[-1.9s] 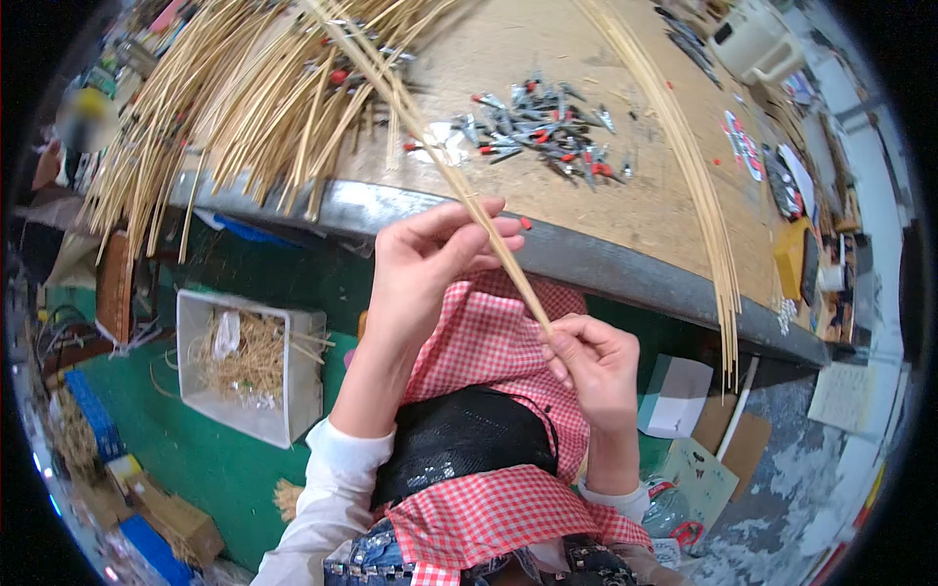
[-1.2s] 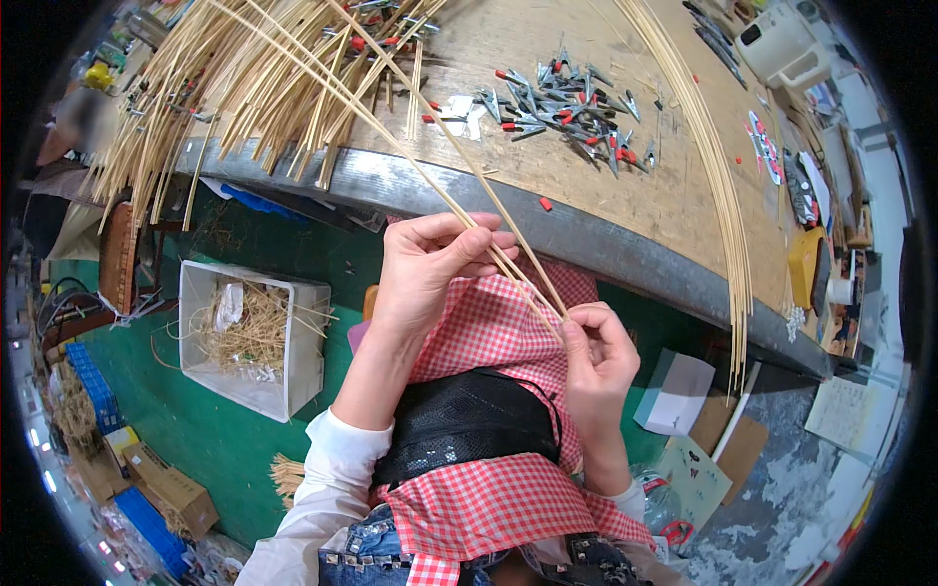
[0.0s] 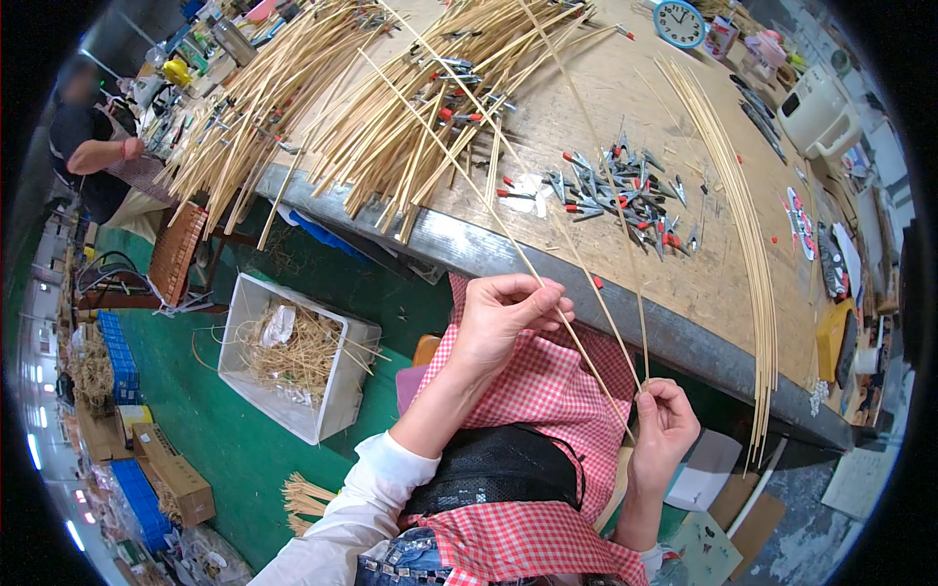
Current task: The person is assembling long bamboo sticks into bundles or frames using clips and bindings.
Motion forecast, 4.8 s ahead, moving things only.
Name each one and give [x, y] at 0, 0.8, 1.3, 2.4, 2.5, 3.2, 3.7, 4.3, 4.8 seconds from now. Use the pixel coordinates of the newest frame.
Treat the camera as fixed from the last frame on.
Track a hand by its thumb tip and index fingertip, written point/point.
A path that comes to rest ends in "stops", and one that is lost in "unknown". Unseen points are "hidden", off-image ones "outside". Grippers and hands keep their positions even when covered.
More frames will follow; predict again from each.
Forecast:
thin bundle of bamboo strips: [525, 212] [494, 191] [495, 193] [527, 213] [533, 214] [547, 218] [551, 229] [548, 223] [606, 252]
left hand: [553, 286]/[558, 289] [549, 265]/[551, 275] [542, 260]/[548, 264] [584, 308]/[585, 312] [586, 308]/[587, 311] [596, 323]/[594, 325] [592, 318]/[595, 323] [595, 324]/[606, 322] [617, 342]/[627, 337]
right hand: [640, 396]/[648, 389] [634, 402]/[640, 397] [632, 410]/[639, 407] [635, 399]/[642, 395] [637, 398]/[643, 394] [635, 396]/[636, 392] [635, 395]/[634, 394] [633, 391]/[631, 389] [617, 396]/[620, 390]

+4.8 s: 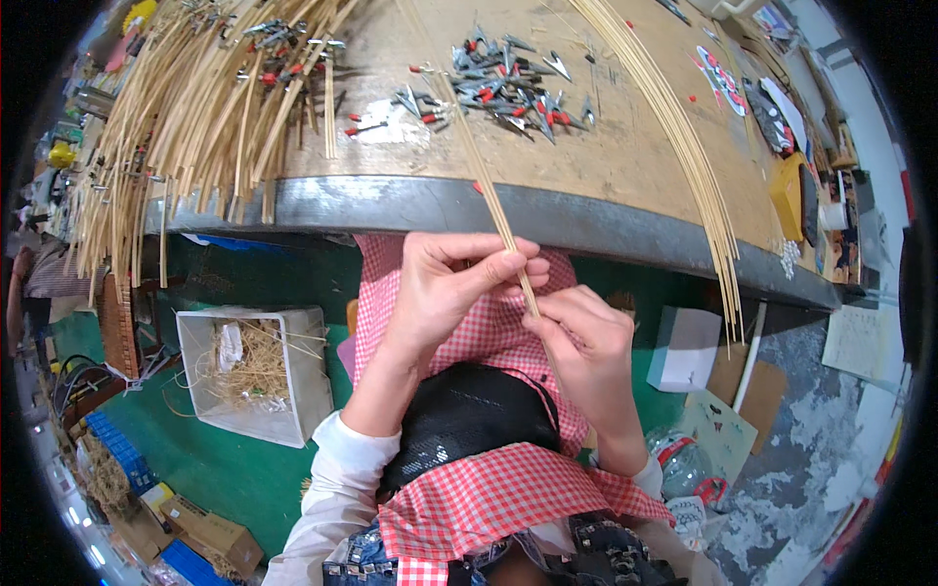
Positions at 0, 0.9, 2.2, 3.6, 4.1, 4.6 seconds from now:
thin bundle of bamboo strips: [472, 154] [786, 126] [554, 129] [541, 218] [454, 242] [391, 345]
metal spring clip: hidden hidden [537, 120] [379, 372] hidden hidden
left hand: [515, 253]/[529, 242] [615, 172]/[619, 151] [426, 288]/[435, 286] [366, 330]/[373, 305] [391, 313]/[390, 300] [367, 379]/[367, 369]
right hand: [541, 313]/[542, 304] [665, 144]/[663, 127] [545, 134]/[539, 116] [445, 288]/[431, 288] [432, 310]/[420, 281] [506, 245]/[498, 240]

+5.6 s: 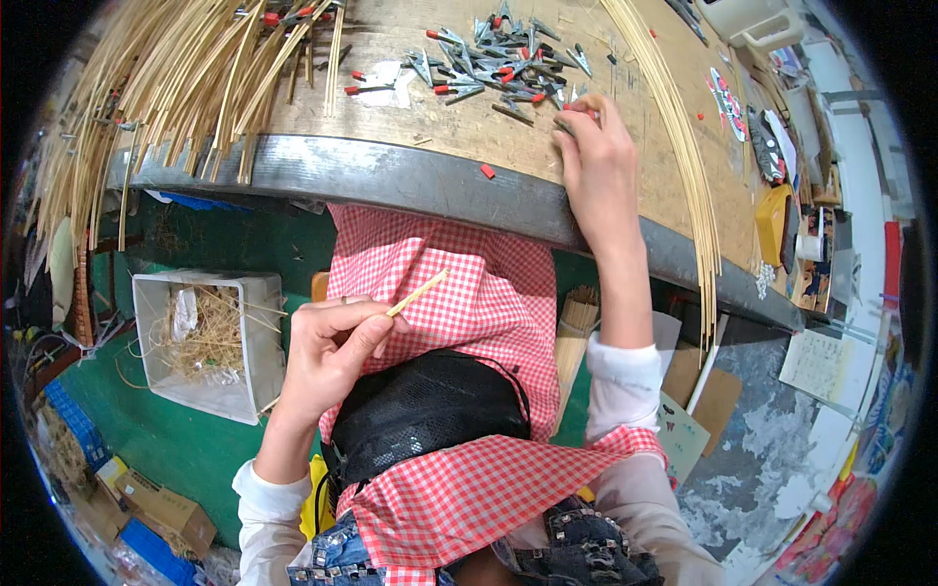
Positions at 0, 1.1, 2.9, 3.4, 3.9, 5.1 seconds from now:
thin bundle of bamboo strips: [330, 356] [348, 334] [414, 252] [480, 326] outside hidden
metal spring clip: hidden hidden [226, 313] [229, 430] [177, 6] hidden
metal spring clip: [569, 111] [596, 211] [713, 226] [769, 242] hidden hidden
left hand: [393, 319]/[402, 325] [413, 302]/[416, 293] [228, 378]/[224, 360] [216, 403]/[217, 386] [147, 35]/[158, 14] [484, 177]/[492, 155]
right hand: [569, 135]/[568, 119] [604, 220]/[610, 201] [718, 212]/[709, 211] [748, 233]/[742, 220] [710, 205]/[718, 198] [549, 297]/[548, 292]

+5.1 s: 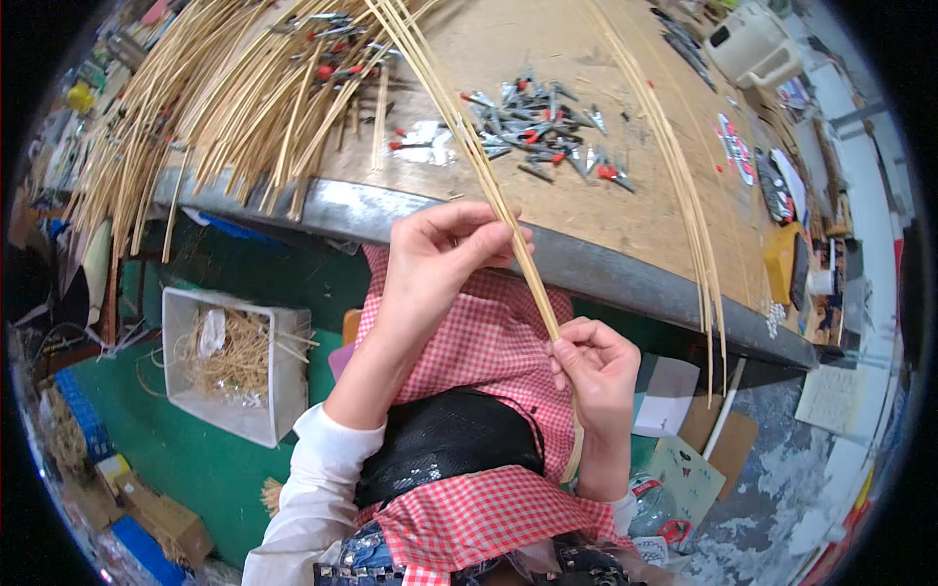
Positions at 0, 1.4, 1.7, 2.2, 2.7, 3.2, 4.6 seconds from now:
thin bundle of bamboo strips: [476, 158] [484, 165] [484, 163] [502, 167] [496, 164] [493, 167] [484, 180]
left hand: [504, 232]/[511, 212] [512, 260]/[515, 259] [514, 263]/[520, 262] [506, 251]/[516, 249] [504, 240]/[514, 236] stops
right hand: [561, 338]/[560, 334] [548, 346]/[545, 340] [551, 344]/[548, 341] [564, 341]/[567, 340] [569, 351]/[572, 349] [573, 354]/[571, 352] [582, 351]/[572, 357]

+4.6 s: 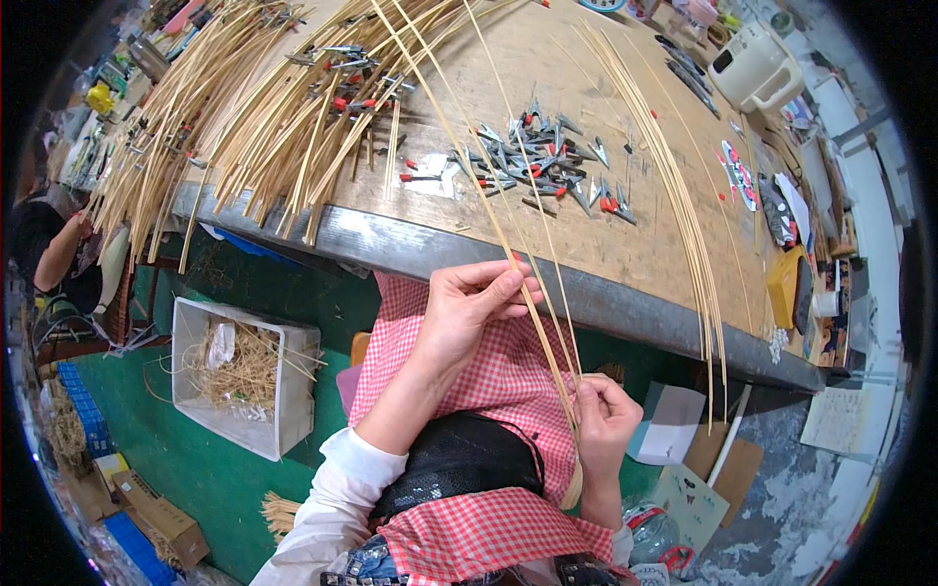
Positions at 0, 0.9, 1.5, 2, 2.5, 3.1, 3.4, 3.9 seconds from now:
thin bundle of bamboo strips: [495, 212] [499, 217] [530, 243] [757, 284] [821, 247] [774, 233] [759, 232] [683, 195]
left hand: [514, 270]/[525, 264] [520, 275]/[531, 273] [539, 287]/[548, 280] [719, 302]/[733, 256] [697, 292]/[705, 272] [666, 294]/[673, 268] [665, 295]/[664, 274] [655, 259]/[649, 245]
right hand: [584, 380]/[574, 385] [590, 377]/[576, 380] [564, 385]/[563, 380] [703, 317]/[702, 312] [786, 265]/[788, 234] [725, 260]/[728, 247] [741, 256]/[729, 237] [726, 230]/[731, 223]

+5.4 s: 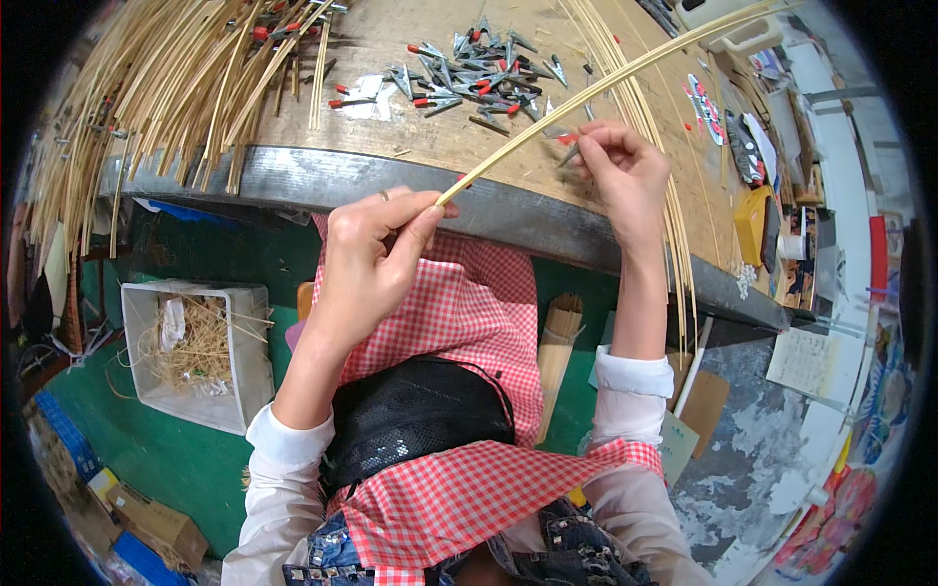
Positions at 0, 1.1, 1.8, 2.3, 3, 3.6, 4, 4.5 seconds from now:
thin bundle of bamboo strips: [579, 100] [610, 165] [538, 217] [397, 285] [350, 347] [336, 319] [338, 322] [344, 332]
metal spring clip: [572, 154] [500, 256] [351, 351] hidden hidden hidden hidden hidden
metal spring clip with red tips: [563, 136] [511, 173] [511, 173] [511, 173] [511, 173] [476, 259] [453, 283] [451, 299]
left hand: [432, 210]/[443, 208] [473, 265]/[484, 259] [339, 291]/[352, 251] [368, 312]/[366, 298] [397, 326]/[408, 339] [387, 288]/[390, 280] [388, 288]/[390, 282] [399, 304]/[400, 298]
right hand: [586, 141]/[588, 137] [510, 268]/[495, 247] [423, 280]/[410, 275] [465, 273]/[461, 235] [431, 315]/[420, 306] [490, 270]/[481, 255] [464, 289]/[459, 282] [460, 305]/[458, 290]

